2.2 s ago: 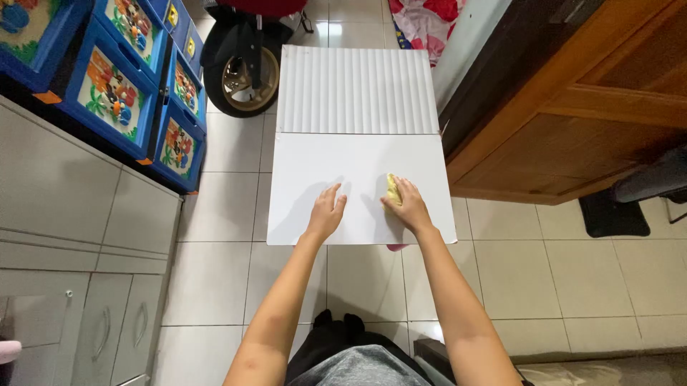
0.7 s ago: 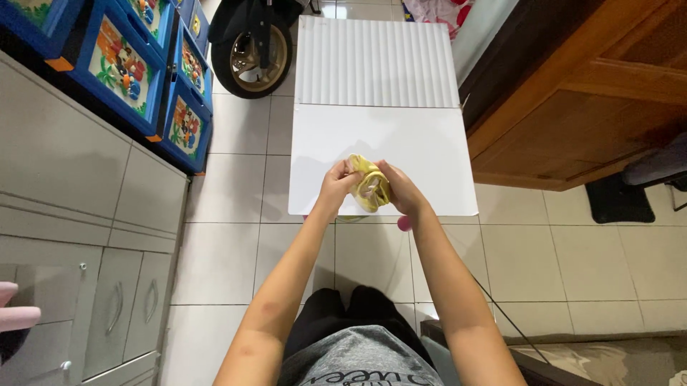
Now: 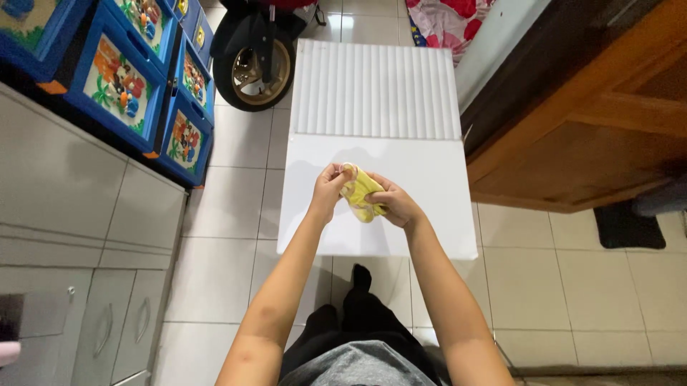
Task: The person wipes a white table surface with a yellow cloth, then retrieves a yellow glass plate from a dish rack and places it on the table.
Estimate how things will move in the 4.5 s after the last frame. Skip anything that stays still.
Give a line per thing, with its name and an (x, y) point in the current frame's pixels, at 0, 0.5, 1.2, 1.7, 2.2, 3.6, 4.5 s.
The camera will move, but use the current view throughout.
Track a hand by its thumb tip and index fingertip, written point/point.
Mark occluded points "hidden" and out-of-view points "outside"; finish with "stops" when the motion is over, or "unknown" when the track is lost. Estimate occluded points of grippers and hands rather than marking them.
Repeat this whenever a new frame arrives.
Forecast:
yellow cloth: (361, 193) (370, 142) (366, 111) (356, 86) (340, 97) (331, 77) (349, 54)
left hand: (351, 171)/(347, 173) (352, 129)/(355, 124) (313, 116)/(314, 108) (298, 114)/(298, 100) (291, 103)/(292, 94) (284, 81)/(288, 81) (283, 69)/(290, 71)
right hand: (367, 200)/(360, 173) (374, 146)/(370, 132) (369, 117)/(369, 100) (366, 98)/(357, 77) (334, 113)/(335, 95) (326, 91)/(327, 77) (340, 67)/(342, 56)

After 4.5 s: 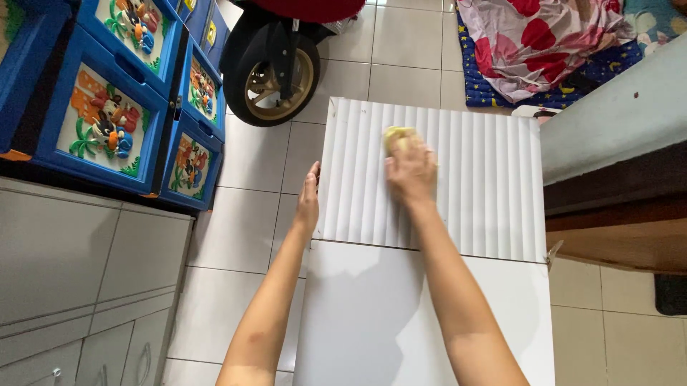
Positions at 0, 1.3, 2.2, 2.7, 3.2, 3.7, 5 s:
yellow cloth: (401, 142) (352, 121) (372, 118) (428, 111) (384, 127) (432, 127) (464, 153)
left hand: (309, 173)/(318, 161) (317, 157)/(321, 146) (328, 160)/(325, 143) (331, 160)/(328, 144) (334, 162)/(329, 145) (336, 162)/(329, 145) (359, 192)/(354, 166)
right hand: (388, 158)/(392, 142) (340, 139)/(341, 123) (360, 137)/(365, 124) (417, 126)/(419, 111) (373, 145)/(375, 129) (420, 142)/(424, 123) (442, 169)/(453, 150)

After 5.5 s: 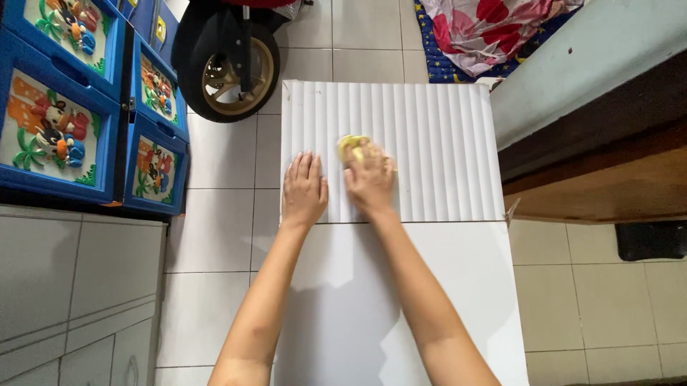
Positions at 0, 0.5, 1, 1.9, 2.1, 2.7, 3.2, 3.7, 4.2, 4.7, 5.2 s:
yellow cloth: (355, 150) (423, 151) (361, 177) (365, 198) (404, 191) (418, 193) (479, 189) (431, 188) (488, 162) (426, 169) (479, 138)
left hand: (323, 181)/(319, 156) (330, 193)/(322, 166) (327, 200)/(326, 176) (344, 215)/(344, 189) (347, 215)/(346, 191) (370, 222)/(366, 198) (391, 221)/(385, 196) (402, 218)/(399, 191) (403, 205)/(398, 178) (405, 191)/(402, 162) (407, 187)/(400, 158)
right hand: (348, 171)/(346, 149) (405, 169)/(413, 148) (348, 200)/(350, 175) (350, 223)/(351, 196) (387, 210)/(392, 187) (399, 214)/(409, 195) (458, 203)/(468, 184) (410, 212)/(418, 186) (465, 180)/(481, 158) (412, 194)/(415, 168) (458, 158)/(471, 133)

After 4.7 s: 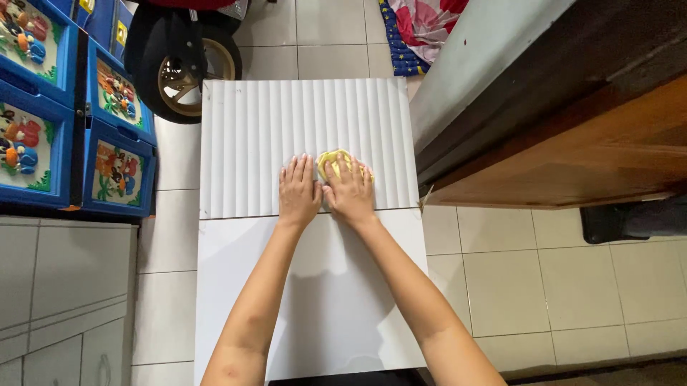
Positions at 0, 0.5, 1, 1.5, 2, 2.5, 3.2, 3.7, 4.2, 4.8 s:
yellow cloth: (337, 164) (389, 132) (334, 140) (381, 118) (330, 125) (378, 101) (382, 91) (323, 98) (371, 80) (317, 93)
left hand: (318, 186)/(311, 158) (317, 182)/(307, 155) (314, 177)/(307, 151) (315, 168)/(305, 143) (317, 164)/(305, 137) (315, 158)/(303, 131) (316, 152)/(303, 127) stops
right hand: (325, 188)/(325, 163) (372, 152)/(381, 128) (329, 162)/(324, 142) (367, 134)/(371, 113) (329, 145)/(321, 124) (369, 121)/(370, 100) (376, 109)/(377, 90) (318, 117)/(314, 97) (364, 94)/(364, 78) (311, 113)/(305, 95)

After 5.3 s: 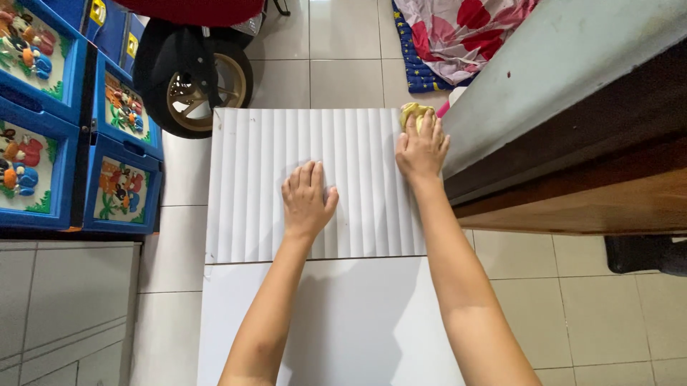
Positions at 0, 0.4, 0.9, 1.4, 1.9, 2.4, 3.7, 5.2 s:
yellow cloth: (418, 118) (368, 161) (415, 174) (366, 229) (411, 231) (353, 272) (351, 308) (425, 326)
left hand: (333, 191)/(320, 165) (335, 197)/(324, 174) (330, 232)/(319, 207) (335, 267)/(327, 241) (333, 294)/(324, 267) (330, 308)/(319, 280) (321, 347)/(311, 318) outside/(305, 362)
right hand: (402, 138)/(408, 117) (358, 186)/(356, 161) (404, 196)/(406, 173) (356, 255)/(350, 228) (401, 253)/(401, 227) (342, 298)/(337, 271) (343, 329)/(338, 305) (407, 343)/(416, 319)

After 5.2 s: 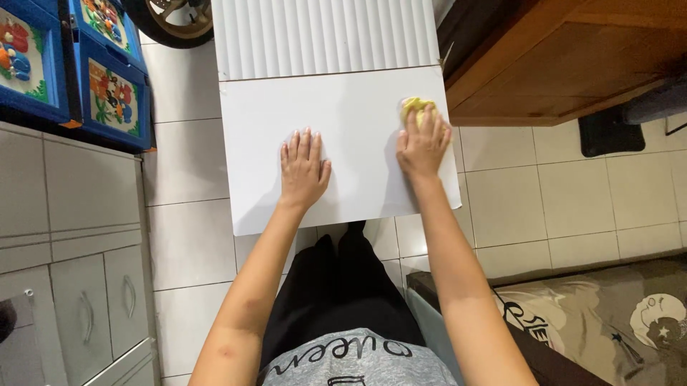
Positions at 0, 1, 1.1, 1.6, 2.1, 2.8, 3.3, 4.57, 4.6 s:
yellow cloth: (418, 113) (400, 136) (373, 145) (404, 153) (377, 174) (436, 182) (417, 193) (360, 200) (355, 202)
left hand: (328, 164)/(318, 135) (329, 165)/(317, 138) (329, 165)/(317, 138) (328, 181)/(318, 156) (330, 200)/(319, 175) (329, 218)/(315, 194) stops
right hand: (403, 131)/(410, 108) (388, 156)/(391, 132) (362, 165)/(364, 142) (393, 173)/(395, 151) (365, 192)/(363, 169) (421, 205)/(429, 181) (403, 214)/(406, 187) (357, 219)/(355, 197) (349, 223)/(345, 200)

